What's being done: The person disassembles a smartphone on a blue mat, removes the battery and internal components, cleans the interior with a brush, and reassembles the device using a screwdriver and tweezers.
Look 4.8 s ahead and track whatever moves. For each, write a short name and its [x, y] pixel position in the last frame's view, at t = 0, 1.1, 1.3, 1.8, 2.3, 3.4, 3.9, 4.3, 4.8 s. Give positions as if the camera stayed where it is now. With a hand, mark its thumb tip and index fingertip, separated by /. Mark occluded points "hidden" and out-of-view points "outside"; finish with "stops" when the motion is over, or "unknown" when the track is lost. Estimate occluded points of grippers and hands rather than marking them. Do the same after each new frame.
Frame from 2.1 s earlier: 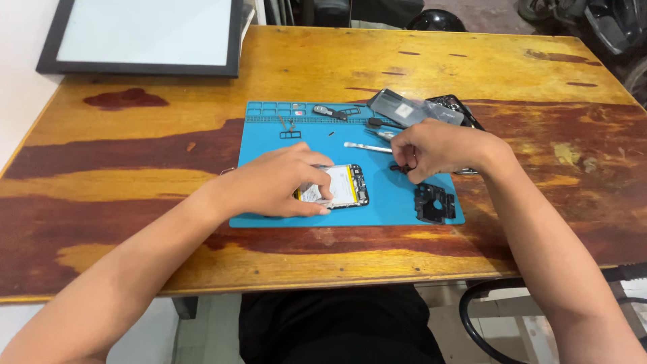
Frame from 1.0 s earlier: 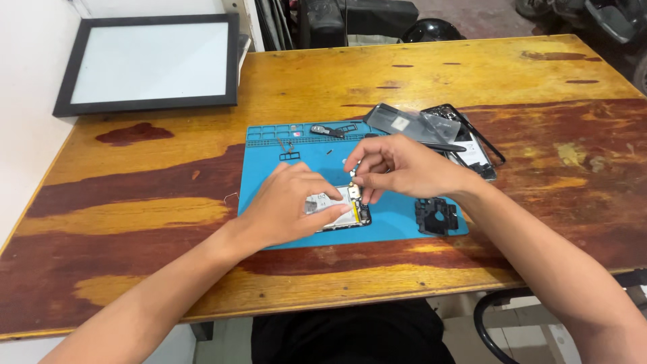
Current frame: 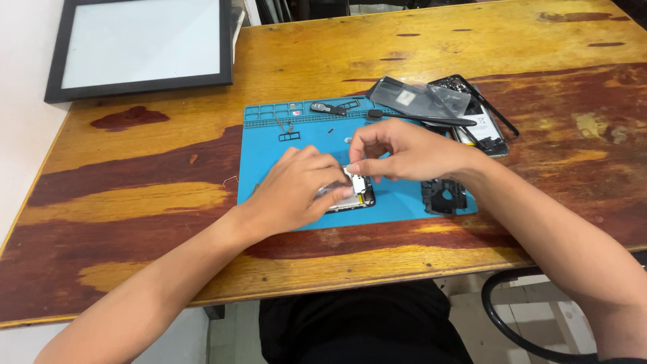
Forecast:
small black and silver speaker module: [357, 183] [365, 192] [367, 192] [367, 193] [366, 193] [367, 195] [369, 192] stops
left hand: [349, 197]/[348, 185] [350, 218]/[348, 195] [351, 218]/[349, 196] [351, 220]/[349, 199] [353, 218]/[348, 198] [352, 215]/[366, 197] [351, 212]/[370, 199] [351, 217]/[367, 202] [351, 216]/[364, 198]
right hand: [351, 172]/[357, 173] [359, 183]/[366, 184] [360, 181]/[366, 183] [360, 181]/[365, 183] [360, 181]/[370, 184] [383, 184]/[381, 181] stops

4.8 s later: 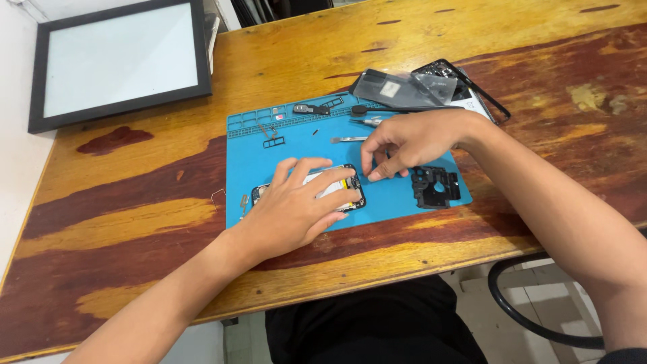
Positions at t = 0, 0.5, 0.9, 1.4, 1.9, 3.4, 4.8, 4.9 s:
black phone midframe: [464, 89] [464, 89] [464, 89] [460, 97] [458, 92] [295, 195] [265, 222] [264, 221]
left hand: [342, 220]/[353, 200] [338, 215]/[359, 204] [338, 223]/[357, 208] [336, 223]/[355, 206] [338, 222]/[356, 204] [318, 214]/[304, 175] [265, 246]/[273, 179] [264, 242]/[273, 178]
right hand: [371, 183]/[373, 182] [370, 180]/[371, 179] [380, 138]/[375, 140] [429, 73]/[433, 63] [441, 82]/[462, 64] [354, 194]/[349, 186] [347, 226]/[330, 160] [345, 224]/[330, 159]

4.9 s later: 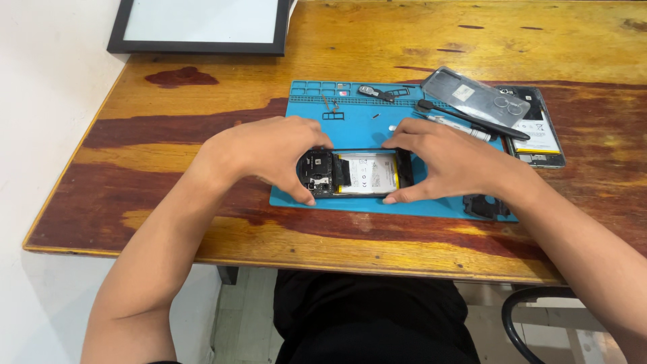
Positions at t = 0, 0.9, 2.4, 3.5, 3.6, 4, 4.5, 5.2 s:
black phone midframe: [354, 173] [356, 173] [341, 114] [353, 107] [357, 114] [363, 140] [365, 169] [358, 172]
left hand: [308, 205]/[328, 148] [308, 205]/[328, 147] [314, 155]/[298, 118] [325, 143]/[316, 91] [325, 148]/[323, 86] [316, 170]/[329, 111] [319, 199]/[338, 136] [309, 201]/[326, 145]
right hand: [390, 207]/[386, 142] [399, 213]/[385, 144] [409, 197]/[391, 171] [409, 181]/[408, 172] [409, 145]/[411, 140] [407, 123]/[403, 116] [406, 141]/[409, 142] [398, 152]/[399, 148]

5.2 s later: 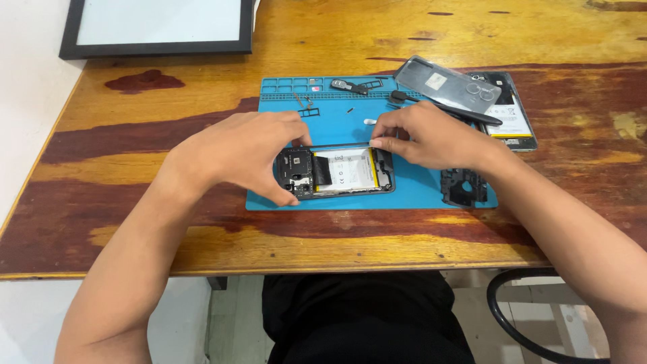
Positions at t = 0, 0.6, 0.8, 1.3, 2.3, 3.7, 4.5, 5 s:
left hand: [288, 203]/[302, 145] [288, 203]/[301, 147] [287, 203]/[300, 148] [287, 203]/[301, 149] [288, 205]/[301, 152] [286, 204]/[331, 149] [350, 181]/[363, 137] [354, 187]/[351, 137]
right hand: [374, 147]/[375, 143] [370, 148]/[372, 147] [370, 148]/[372, 147] [376, 178]/[369, 145] [380, 187]/[371, 147] [387, 203]/[368, 145] [391, 198]/[366, 143] [384, 201]/[372, 142]

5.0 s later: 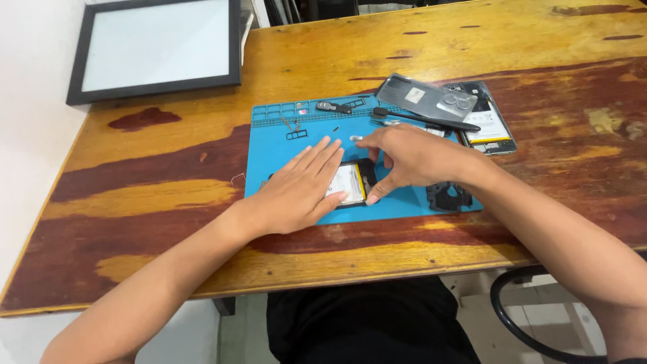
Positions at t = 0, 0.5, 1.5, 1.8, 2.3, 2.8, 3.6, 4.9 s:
opened smartphone with white battery: [323, 187] [322, 188] [323, 188] [324, 181] [346, 143] [350, 128] [335, 113] [331, 157]
black phone midframe: [325, 186] [322, 188] [323, 188] [324, 181] [346, 143] [350, 128] [335, 112] [331, 146]
left hand: [344, 198]/[339, 150] [346, 204]/[339, 163] [343, 208]/[333, 164] [346, 196]/[333, 152] [328, 144]/[311, 110] [293, 112]/[322, 133] [269, 103]/[286, 114] [319, 155]/[323, 137]
right hand: [374, 209]/[360, 153] [371, 213]/[363, 163] [361, 165]/[350, 166] [357, 149]/[354, 163] [378, 98]/[368, 127] [399, 82]/[387, 113] [372, 120]/[367, 101] [347, 154]/[340, 136]

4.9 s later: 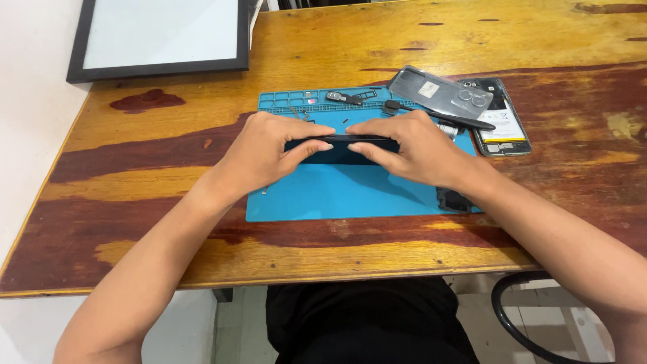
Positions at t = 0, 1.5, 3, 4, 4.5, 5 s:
opened smartphone with white battery: [340, 151] [348, 159] [356, 159] [325, 146] [325, 139] [341, 146]
black phone midframe: [340, 140] [349, 151] [359, 146] [328, 142] [330, 133] [343, 143]
left hand: [327, 148]/[332, 130] [342, 156]/[352, 138] [337, 140]/[333, 119] [309, 114]/[308, 112] [297, 100]/[297, 89] [305, 134]/[302, 119]
right hand: [356, 149]/[349, 129] [365, 164]/[380, 161] [360, 165]/[376, 154] [344, 177]/[381, 180] [360, 180]/[399, 183] [386, 175]/[415, 172]

